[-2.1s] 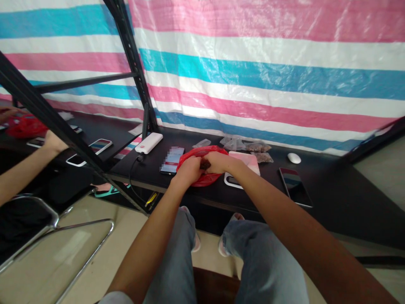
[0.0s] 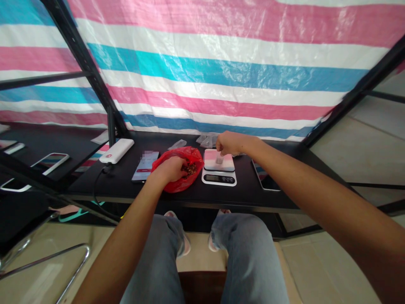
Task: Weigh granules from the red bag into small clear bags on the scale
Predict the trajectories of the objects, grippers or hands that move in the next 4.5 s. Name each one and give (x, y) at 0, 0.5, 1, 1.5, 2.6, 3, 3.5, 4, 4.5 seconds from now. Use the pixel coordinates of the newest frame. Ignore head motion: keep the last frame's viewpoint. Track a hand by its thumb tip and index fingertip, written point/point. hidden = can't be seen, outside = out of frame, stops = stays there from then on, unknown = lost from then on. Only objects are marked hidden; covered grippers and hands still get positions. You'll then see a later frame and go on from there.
left hand: (186, 173)/(188, 170) (184, 172)/(188, 170) (183, 169)/(187, 171) (189, 163)/(191, 164) (220, 152)/(222, 154) (218, 153)/(222, 155) (221, 153)/(224, 155) (209, 163)/(210, 157) (211, 158)/(210, 159)
right hand: (223, 154)/(219, 153) (218, 145)/(219, 149) (236, 153)/(235, 160) (246, 156)/(238, 163) (246, 160)/(236, 169) (244, 161)/(235, 169) (242, 162)/(235, 170) stops

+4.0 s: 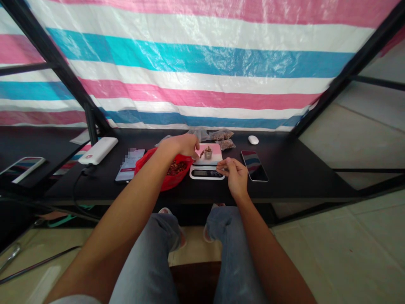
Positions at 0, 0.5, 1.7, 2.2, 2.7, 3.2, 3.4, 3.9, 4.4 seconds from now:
left hand: (196, 159)/(198, 152) (199, 153)/(198, 154) (198, 155)/(200, 155) (205, 145)/(209, 147) (208, 149)/(211, 151) unknown

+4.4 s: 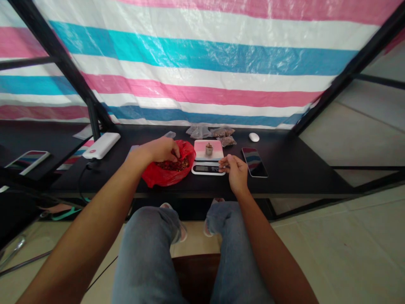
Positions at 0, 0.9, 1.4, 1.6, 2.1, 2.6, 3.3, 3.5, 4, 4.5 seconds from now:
left hand: (175, 160)/(178, 161) (211, 144)/(215, 145) (208, 145)/(212, 148) (208, 146)/(212, 148) (210, 143)/(215, 144) (207, 140)/(215, 137) (200, 152)/(198, 154) (201, 150)/(198, 152) (211, 143)/(209, 145) (212, 142)/(209, 143)

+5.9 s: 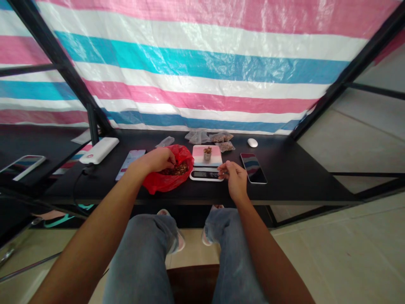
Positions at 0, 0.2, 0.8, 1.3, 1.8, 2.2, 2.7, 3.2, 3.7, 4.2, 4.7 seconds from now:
left hand: (171, 166)/(174, 168) (171, 163)/(173, 165) (203, 145)/(205, 147) (206, 147)/(207, 152) (206, 148)/(209, 150) (206, 148)/(211, 147) (206, 150)/(211, 146) (206, 147)/(210, 145) (194, 141)/(197, 142) (179, 140)/(182, 142) (183, 155)/(181, 156)
right hand: (225, 159)/(220, 169) (225, 159)/(220, 169) (225, 159)/(220, 169) (226, 159)/(220, 169) (226, 159)/(220, 169) (225, 159)/(220, 169) (225, 159)/(220, 169) (225, 156)/(222, 159) (217, 151)/(215, 152) (215, 145)/(214, 147) (207, 151)/(205, 152)

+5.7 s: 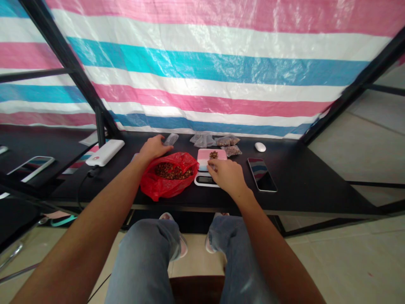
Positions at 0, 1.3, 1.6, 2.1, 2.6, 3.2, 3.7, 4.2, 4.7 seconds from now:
small clear measuring cup: (213, 159) (213, 159) (213, 159) (214, 158) (210, 159) (203, 161) (203, 163) (204, 162) (205, 158)
small clear plastic bag: (170, 140) (169, 146) (170, 149) (183, 150) (188, 158) (187, 163) (186, 162) (192, 161) (193, 163)
left hand: (173, 147)/(165, 141) (170, 149)/(156, 139) (168, 146)/(154, 134) (194, 156)/(190, 137) (193, 168)/(195, 154) (191, 173)/(195, 156) (192, 170)/(195, 160) (200, 169)/(197, 161) (204, 166)/(203, 163)
right hand: (210, 165)/(209, 165) (205, 166)/(206, 169) (192, 164)/(192, 170) (212, 161)/(216, 153) (207, 162)/(207, 155) (198, 165)/(197, 156) (199, 168)/(196, 160) (202, 168)/(195, 159) (203, 163)/(196, 158)

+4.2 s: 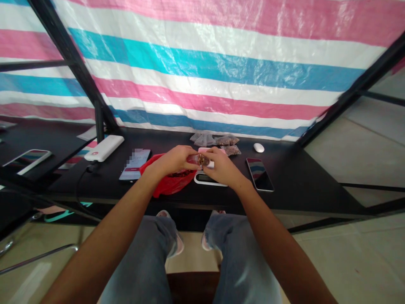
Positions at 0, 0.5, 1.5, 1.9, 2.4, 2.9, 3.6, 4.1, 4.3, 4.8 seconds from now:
small clear measuring cup: (205, 160) (206, 157) (208, 140) (218, 134) (217, 160) hidden hidden hidden (212, 162) (212, 162)
small clear plastic bag: (193, 159) (194, 161) (199, 148) (197, 142) (185, 136) (186, 144) (187, 147) stops
left hand: (200, 168)/(198, 160) (205, 164)/(204, 161) (213, 155)/(212, 150) (205, 148)/(202, 136) (188, 135)/(188, 134) (187, 149)/(191, 148) (170, 147)/(170, 150) (174, 152)/(169, 144) (172, 156)/(168, 156) (164, 155)/(164, 144)
right hand: (203, 167)/(195, 157) (204, 161)/(198, 156) (205, 144)/(203, 142) (216, 140)/(212, 128) (216, 161)/(212, 153) (204, 159)/(198, 157) (191, 157)/(188, 152) (189, 162)/(184, 158) (175, 197)/(175, 194) (179, 175)/(179, 177)

